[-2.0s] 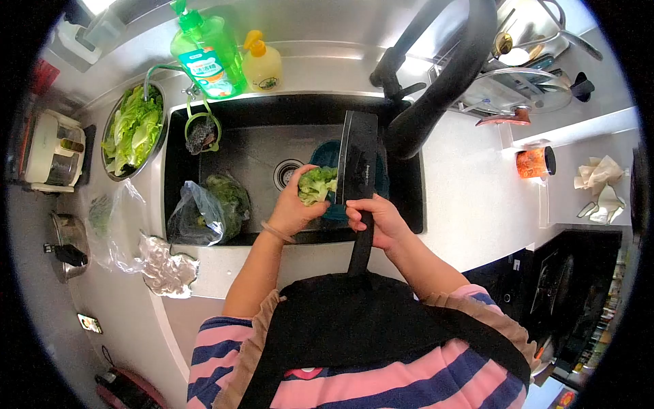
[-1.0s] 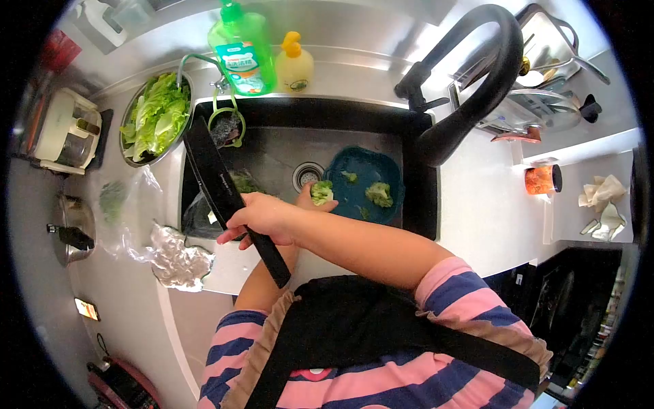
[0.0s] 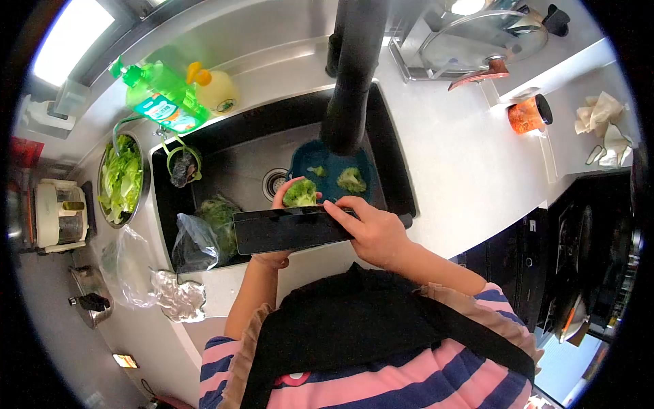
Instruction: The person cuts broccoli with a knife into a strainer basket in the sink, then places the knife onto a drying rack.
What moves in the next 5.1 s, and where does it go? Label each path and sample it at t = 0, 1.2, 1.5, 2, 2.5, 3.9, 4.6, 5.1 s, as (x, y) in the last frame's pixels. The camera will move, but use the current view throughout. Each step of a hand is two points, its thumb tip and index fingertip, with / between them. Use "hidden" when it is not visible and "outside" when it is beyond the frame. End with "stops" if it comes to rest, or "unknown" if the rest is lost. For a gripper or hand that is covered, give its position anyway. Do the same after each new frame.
black cleaver knife: (310, 228) (294, 206) (300, 181) (297, 218) (298, 230) (293, 212) (305, 169) (293, 224)
broccoli chunk: (300, 194) (308, 192) (292, 198) (296, 193) (298, 199) (309, 200) (288, 197) (282, 193)
left hand: (314, 214)/(301, 178) (315, 207)/(308, 187) (304, 200)/(295, 187) (300, 208)/(296, 190) (298, 215)/(299, 192) (320, 215)/(313, 191) (294, 211)/(288, 185) (297, 206)/(277, 177)
right hand: (354, 227)/(329, 203) (335, 215)/(316, 196) (347, 202)/(329, 181) (344, 219)/(317, 202) (342, 228)/(313, 209) (338, 222)/(316, 200) (339, 195)/(323, 173) (340, 229)/(313, 209)

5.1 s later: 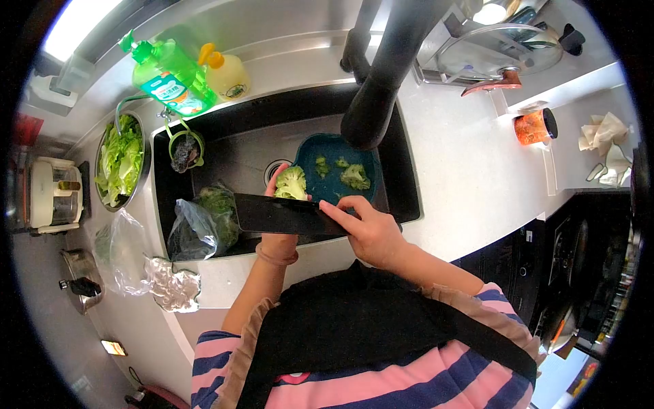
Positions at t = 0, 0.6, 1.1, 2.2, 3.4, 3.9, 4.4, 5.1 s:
black cleaver knife: (301, 217) (292, 220) (291, 206) (307, 175) (335, 213) (339, 171) (322, 156) (314, 192)
broccoli chunk: (291, 184) (304, 192) (308, 186) (295, 192) (264, 186) (287, 187) (309, 198) (293, 185)
left hand: (307, 199)/(287, 168) (326, 211)/(305, 179) (321, 205)/(306, 175) (292, 190)/(299, 180) (267, 185)/(262, 172) (278, 175)/(285, 167) (318, 192)/(313, 175) (295, 196)/(297, 175)
right hand: (349, 225)/(324, 203) (340, 222)/(322, 191) (339, 217)/(320, 188) (353, 199)/(335, 177) (377, 231)/(361, 212) (367, 203)/(352, 185) (334, 195)/(339, 192) (360, 216)/(348, 188)

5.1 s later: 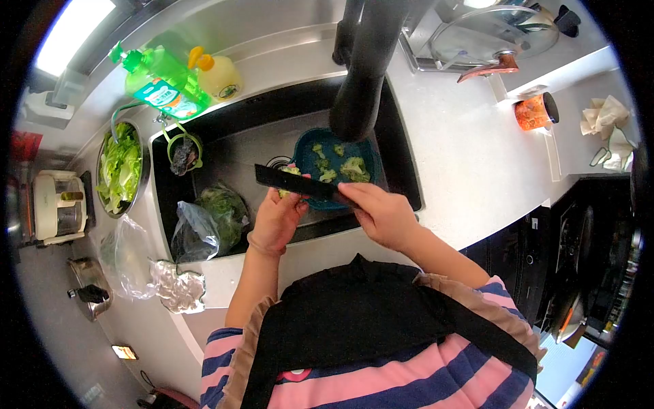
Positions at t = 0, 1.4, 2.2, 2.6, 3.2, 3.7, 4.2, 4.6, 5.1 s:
black cleaver knife: (310, 187) (310, 233) (297, 220) (297, 214) (297, 210) (316, 161) (324, 173) (344, 203) (349, 205)
broccoli chunk: (289, 181) (301, 198) (308, 198) (310, 198) (313, 194) (298, 197) (284, 190) stops
left hand: (291, 193)/(293, 171) (305, 206)/(301, 172) (322, 224)/(311, 182) (321, 224)/(312, 181) (318, 202)/(319, 182) (294, 193)/(302, 181) (273, 188)/(283, 176) (284, 198)/(269, 172) (284, 209)/(277, 180)
right hand: (358, 210)/(344, 182) (354, 231)/(334, 200) (345, 225)/(324, 190) (344, 225)/(321, 185) (344, 222)/(320, 193) (356, 192)/(345, 158) (362, 196)/(350, 178) (386, 212)/(367, 194) (392, 213)/(371, 192)

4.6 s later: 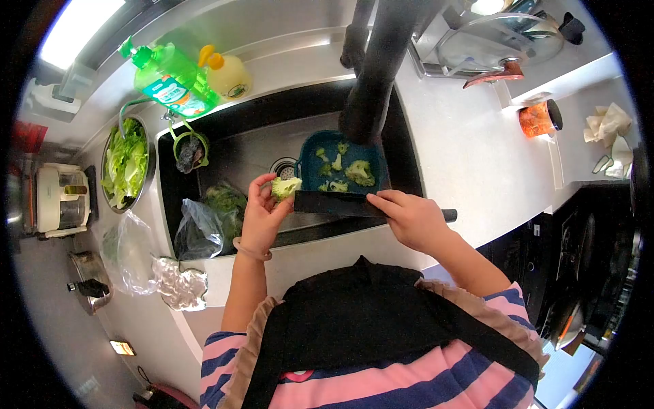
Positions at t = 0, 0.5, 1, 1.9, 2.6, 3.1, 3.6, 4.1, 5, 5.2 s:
black cleaver knife: (349, 204) (354, 207) (356, 204) (381, 177) (383, 165) (409, 168) (411, 168) (389, 166) (333, 223) (333, 226)
broccoli chunk: (285, 188) (289, 191) (285, 203) (338, 182) (339, 187) hidden hidden hidden hidden hidden
broccoli chunk: (360, 173) (360, 173) (360, 173) (360, 173) (360, 173) (360, 173) (359, 171) (322, 159) (319, 191) (328, 194)
left hand: (290, 198)/(275, 172) (290, 209)/(283, 180) (286, 221)/(283, 194) (339, 181)/(347, 171) (332, 177)/(318, 167) (335, 182)/(337, 166) (344, 178)/(344, 157) (302, 151)/(320, 150) (325, 207)/(314, 169) (330, 208)/(324, 171)
right hand: (390, 215)/(372, 196) (397, 216)/(377, 194) (403, 204)/(375, 184) (380, 192)/(383, 172) (381, 184)/(384, 167) (409, 189)/(407, 174) (413, 190)/(411, 177) (394, 192)/(391, 175) (378, 235)/(362, 213) (377, 231)/(360, 207)

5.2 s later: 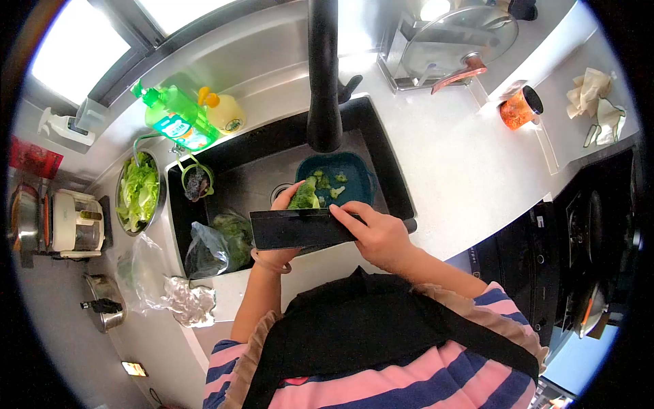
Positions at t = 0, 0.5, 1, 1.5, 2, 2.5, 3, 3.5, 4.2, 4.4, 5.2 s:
black cleaver knife: (315, 227) (309, 223) (306, 192) (303, 198) (302, 217) (340, 193) (314, 219) (314, 219) (310, 226) (310, 229) (326, 197)
broccoli chunk: (304, 196) (315, 197) (314, 210) (293, 195) (301, 194) (303, 205) (300, 192) (296, 188) (308, 196) (308, 196) (301, 203)
left hand: (314, 214)/(305, 183) (327, 223)/(313, 186) (330, 221)/(317, 201) (310, 211)/(294, 189) (312, 217)/(295, 192) (322, 216)/(308, 198) (292, 201)/(298, 186) (287, 198)/(295, 182) (319, 220)/(306, 193) (299, 213)/(311, 201) (311, 213)/(301, 193)
right hand: (357, 230)/(336, 208) (353, 228)/(334, 196) (341, 210)/(322, 180) (343, 212)/(324, 193) (344, 223)/(324, 205) (372, 209)/(359, 193) (355, 228)/(337, 207) (356, 229)/(336, 208) (350, 232)/(330, 213) (350, 232)/(330, 211) (363, 213)/(349, 196)

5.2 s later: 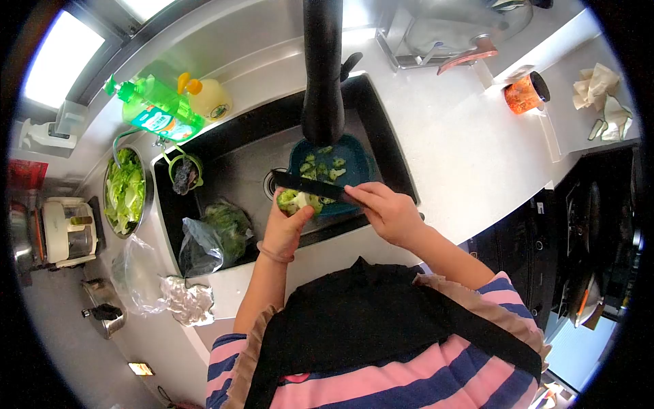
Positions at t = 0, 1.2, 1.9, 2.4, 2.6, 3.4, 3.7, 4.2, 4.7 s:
black cleaver knife: (325, 190) (314, 224) (341, 215) (351, 212) (350, 212) (352, 209) (352, 207) (353, 198) (348, 197)
broccoli chunk: (297, 200) (305, 198) (275, 200) (275, 205) (276, 207) (279, 208) (280, 204) (295, 196) (299, 194)
left hand: (308, 207)/(296, 184) (295, 206)/(301, 192) (282, 208)/(282, 185) (284, 217)/(279, 192) (286, 219)/(280, 194) (295, 217)/(286, 196) (286, 213)/(284, 194) (297, 200)/(297, 181) (306, 200)/(308, 183)
right hand: (365, 206)/(350, 188) (362, 219)/(340, 206) (387, 217)/(366, 200) (395, 216)/(374, 199) (395, 215)/(374, 197) (394, 214)/(371, 197) (390, 211)/(371, 197) (382, 214)/(371, 202) (386, 215)/(373, 200)

